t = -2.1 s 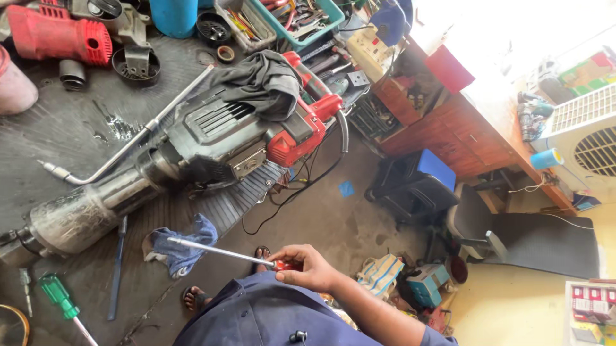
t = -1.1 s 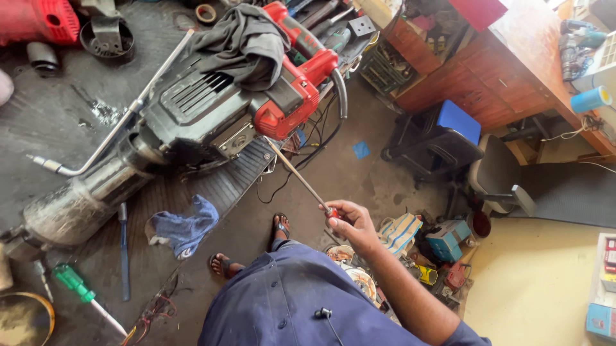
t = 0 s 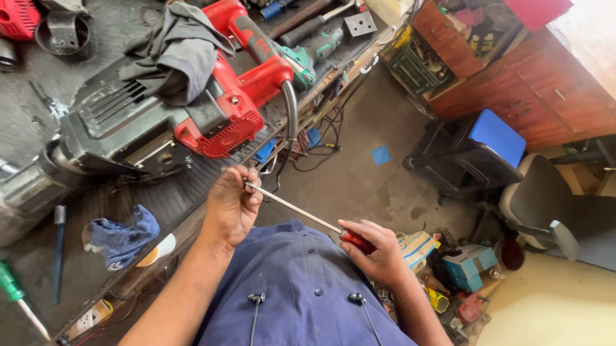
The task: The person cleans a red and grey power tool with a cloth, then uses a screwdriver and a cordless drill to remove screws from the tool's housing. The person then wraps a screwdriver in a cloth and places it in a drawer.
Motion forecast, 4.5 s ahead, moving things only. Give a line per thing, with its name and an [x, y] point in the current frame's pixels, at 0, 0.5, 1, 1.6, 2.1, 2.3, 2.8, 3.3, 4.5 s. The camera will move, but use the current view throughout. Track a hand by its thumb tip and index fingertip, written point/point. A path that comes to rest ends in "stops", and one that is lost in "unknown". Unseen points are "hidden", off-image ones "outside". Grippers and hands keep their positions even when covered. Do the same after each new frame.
red-handled long screwdriver: [310, 216] [299, 211] [298, 218] [280, 205] [275, 207] [283, 215] [275, 215] [277, 212] [282, 223]
small metal screw: [246, 183] [236, 172] [243, 159] [222, 134] [224, 134] [227, 139] [224, 134] [225, 138] [225, 146]
left hand: [231, 173]/[243, 175] [228, 161]/[236, 169] [237, 156]/[249, 153] [220, 139]/[235, 132] [220, 138]/[238, 135] [226, 151]/[251, 153] [231, 153]/[246, 163] [219, 143]/[248, 146] [221, 151]/[233, 144]
right hand: [346, 245]/[341, 222] [331, 241]/[330, 220] [326, 257]/[334, 235] [314, 251]/[322, 244] [307, 256]/[315, 248] [310, 266]/[320, 249] [295, 271]/[314, 254] [299, 268]/[313, 250] [304, 274]/[318, 259]

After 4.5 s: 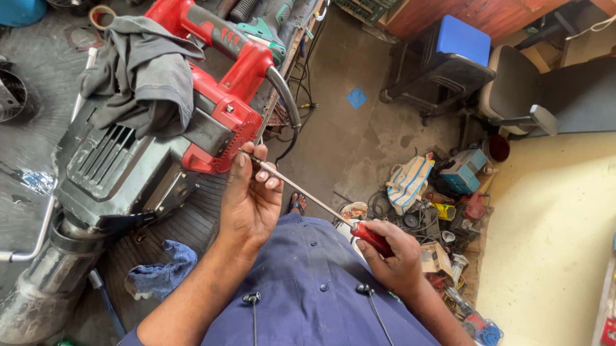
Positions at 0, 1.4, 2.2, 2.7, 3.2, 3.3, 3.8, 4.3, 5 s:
small metal screw: [241, 151] [231, 143] [233, 143] [229, 144] stops
left hand: [239, 157]/[247, 147] [230, 151]/[245, 140] [263, 167]/[276, 169] [253, 163]/[269, 170] [246, 155]/[259, 166] [245, 155]/[259, 166] [237, 150]/[251, 159] [230, 146]/[246, 156] [232, 154]/[248, 160]
right hand: [358, 241]/[365, 223] [356, 244]/[368, 227] [372, 246]/[380, 231] [364, 255]/[376, 235] [364, 269]/[383, 238] [370, 266]/[390, 238] [373, 258]/[385, 241] [362, 259]/[380, 232] [364, 256]/[374, 232]

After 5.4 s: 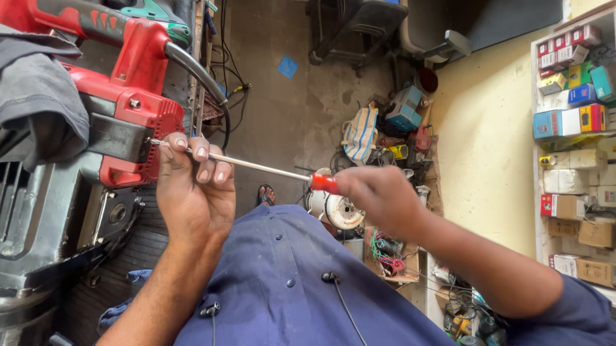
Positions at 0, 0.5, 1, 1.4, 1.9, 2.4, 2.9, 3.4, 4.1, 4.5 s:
small metal screw: [150, 140] [151, 138] [161, 133] [156, 137] [154, 138] [154, 138] [162, 138] stops
left hand: [161, 147]/[179, 150] [197, 158]/[215, 157] [116, 118]/[111, 106] [114, 132]/[116, 122] [102, 131]/[112, 118] [99, 139]/[105, 121] [104, 137]/[110, 119] [102, 135]/[106, 121] [101, 133]/[108, 120] [114, 135]/[122, 127]
right hand: [333, 191]/[341, 178] [332, 194]/[326, 165] [327, 198]/[329, 188] [325, 189]/[329, 171] [320, 183]/[328, 163] [321, 181]/[332, 165] [317, 196]/[326, 179] [320, 194]/[324, 192] [313, 197]/[323, 187] [328, 178]/[336, 171]

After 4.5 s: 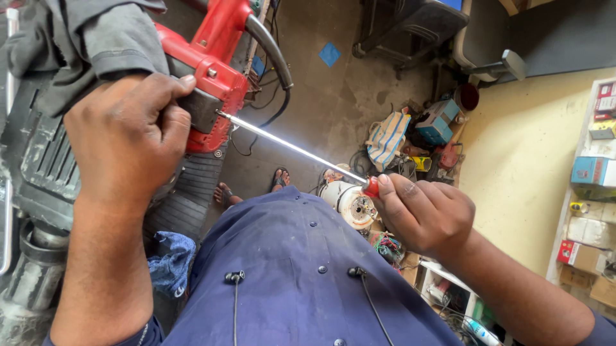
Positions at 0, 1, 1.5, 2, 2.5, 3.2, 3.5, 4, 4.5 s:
red-handled long screwdriver: [318, 160] [305, 155] [302, 162] [339, 150] [317, 155] [326, 153] [327, 147] [317, 162] [314, 169]
small metal screw: hidden hidden hidden hidden hidden [276, 191] [273, 167] [247, 159] [239, 141]
left hand: [173, 99]/[184, 92] [163, 87]/[165, 90] [172, 91]/[170, 93] [212, 169]/[208, 152] [238, 172]/[228, 154] [266, 192]/[259, 174] [267, 166]/[259, 152] [239, 158]/[249, 151] [230, 139]/[244, 126]
right hand: [375, 188]/[387, 183] [362, 200]/[360, 191] [357, 190]/[345, 207] [385, 183]/[356, 183] [365, 154]/[350, 143] [366, 146]/[350, 136] [369, 148]/[359, 132] [360, 175]/[351, 156] [351, 191]/[350, 169]

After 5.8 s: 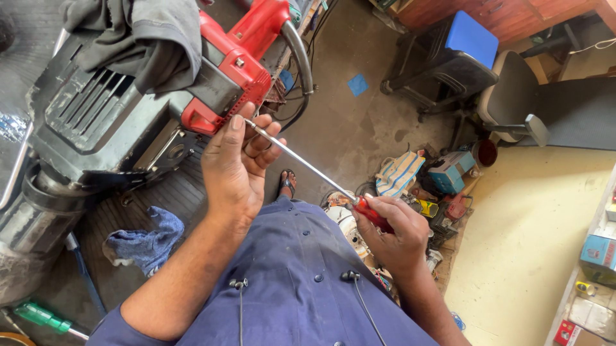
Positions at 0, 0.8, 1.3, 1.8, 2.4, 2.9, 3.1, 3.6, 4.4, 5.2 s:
red-handled long screwdriver: [320, 175] [309, 172] [309, 173] [317, 176] [304, 181] [310, 176] [308, 174] [320, 185] [325, 172] [322, 181]
small metal screw: [244, 119] [228, 109] [230, 109] [233, 108] [223, 113] [225, 113] [226, 110] stops
left hand: [236, 122]/[250, 109] [225, 118]/[245, 105] [225, 117]/[245, 103] [227, 119]/[245, 107] [219, 119]/[231, 111] [228, 121]/[239, 110] [300, 176]/[312, 147] [356, 234]/[368, 211] [379, 230]/[396, 203] [368, 232]/[363, 225]
right hand: [357, 211]/[369, 198] [350, 213]/[362, 202] [352, 213]/[365, 203] [358, 225]/[369, 208] [345, 224]/[341, 221] [356, 227]/[371, 218] [351, 215]/[351, 211] [399, 197]/[376, 211] [409, 215]/[397, 224] [385, 246]/[399, 234]

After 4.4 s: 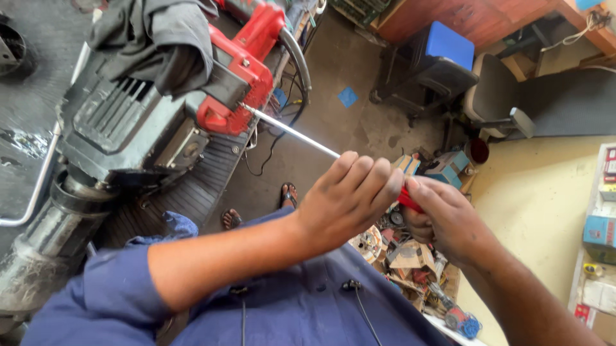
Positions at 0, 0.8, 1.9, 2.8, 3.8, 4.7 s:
grey power cord with yellow-taped end: [307, 87] [307, 87] [300, 134] [404, 69] [351, 11] [356, 6]
left hand: [387, 194]/[400, 165] [376, 208]/[370, 202] [221, 185]/[214, 166] [451, 73]/[458, 68] outside/[364, 6] [345, 115]/[336, 113]
right hand: [412, 188]/[402, 200] [394, 214]/[405, 205] [306, 185]/[306, 184] [409, 143]/[408, 142] [416, 66]/[414, 64] outside

